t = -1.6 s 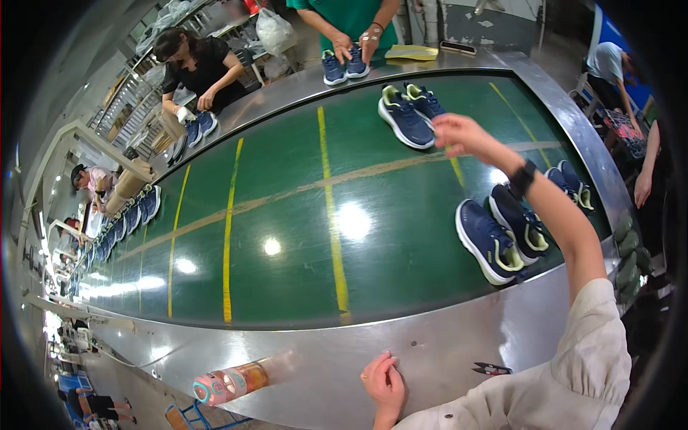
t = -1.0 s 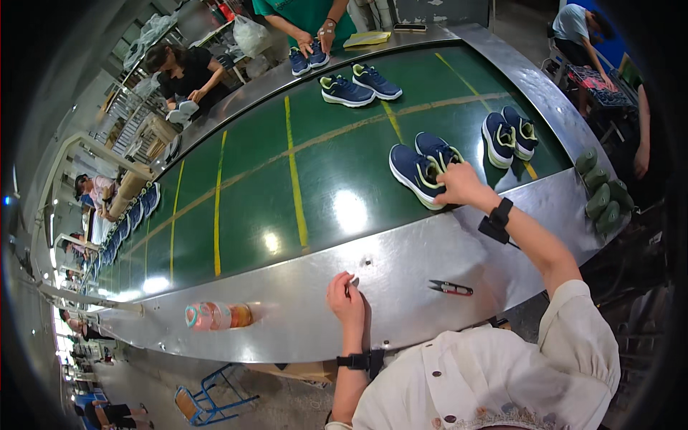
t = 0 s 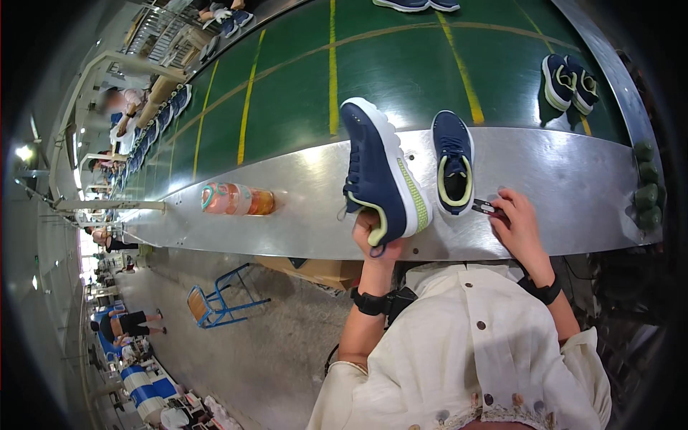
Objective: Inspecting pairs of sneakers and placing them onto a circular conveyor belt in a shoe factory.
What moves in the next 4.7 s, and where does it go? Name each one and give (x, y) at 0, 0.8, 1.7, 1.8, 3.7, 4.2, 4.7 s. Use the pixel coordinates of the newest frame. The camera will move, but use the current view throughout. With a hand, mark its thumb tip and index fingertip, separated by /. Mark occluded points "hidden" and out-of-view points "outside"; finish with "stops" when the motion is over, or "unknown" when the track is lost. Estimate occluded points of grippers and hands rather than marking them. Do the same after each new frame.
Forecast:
navy sneaker with lime lining (left foot): (382, 172) (389, 162) (402, 170) (402, 171) hidden (474, 2) (474, 2)
navy sneaker with lime lining (right foot): (453, 161) (453, 161) (473, 165) (473, 164) hidden hidden (502, 0)
navy sneaker with lime lining (right foot): (581, 85) (581, 85) (581, 85) (581, 85) (581, 85) (569, 81) (557, 77)
left hand: (377, 205)/(373, 168) (394, 215)/(348, 175) (411, 204)/(370, 171) (411, 204)/(371, 171) (412, 191)/(412, 185) (417, 201)/(414, 194) (414, 194)/(415, 187)
right hand: (497, 216)/(498, 201) (503, 204)/(506, 183) (494, 190)/(495, 173) (494, 190)/(496, 170) unknown

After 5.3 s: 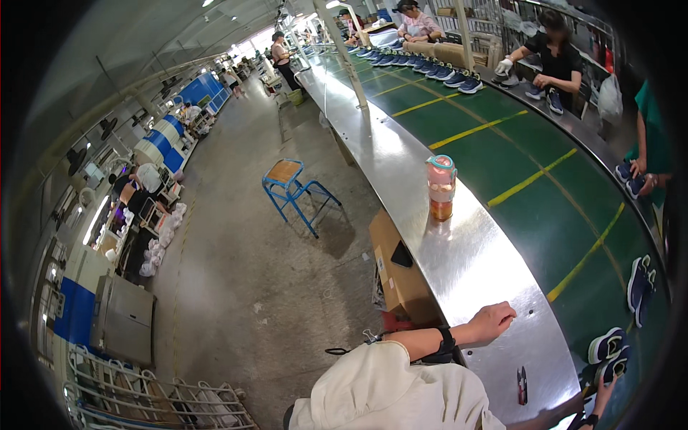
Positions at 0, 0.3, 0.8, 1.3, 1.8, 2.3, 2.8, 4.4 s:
navy sneaker with lime lining (left foot): (607, 345) (607, 345) (607, 345) (610, 328) (609, 326) (539, 308) (527, 311) (554, 315)
navy sneaker with lime lining (right foot): (614, 367) (614, 364) (621, 351) (619, 351) (608, 345) (544, 323) (537, 324) (566, 346)
red and black thread snips: (521, 385) (521, 385) (521, 385) (521, 385) (521, 385) (521, 385) (526, 399) (532, 425)
left hand: (509, 318)/(512, 316) (509, 319)/(512, 317) (499, 309)/(501, 308) (488, 305)/(489, 305) (493, 298)/(495, 296) (507, 305)/(507, 285) (507, 317)/(508, 293) (512, 338)/(529, 296)
right hand: (602, 379)/(613, 371) (610, 374)/(624, 361) (601, 365)/(609, 365) (590, 344)/(599, 347) (591, 322)/(594, 333) (502, 332)/(519, 324) (515, 411)/(524, 399) (544, 373)/(566, 361)

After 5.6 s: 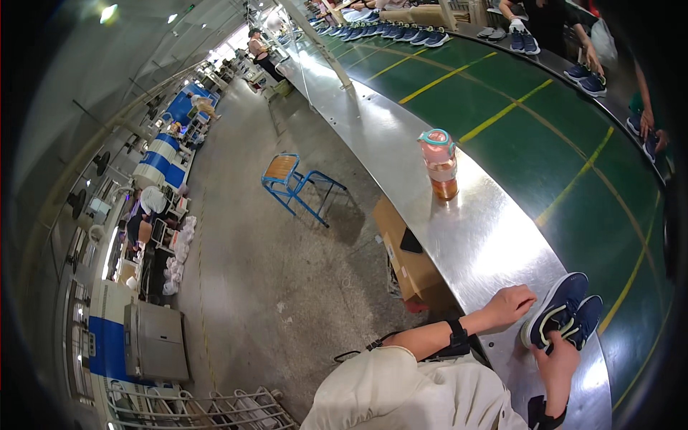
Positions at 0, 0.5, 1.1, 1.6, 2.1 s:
navy sneaker with lime lining (left foot): (555, 309) (643, 279) (652, 258) (653, 249) (653, 249)
navy sneaker with lime lining (right foot): (581, 324) (658, 261) hidden (664, 260) (664, 260)
left hand: (529, 302)/(532, 299) (529, 305)/(531, 303) (524, 310)/(528, 307) (514, 290)/(518, 286) (419, 244)/(406, 228)

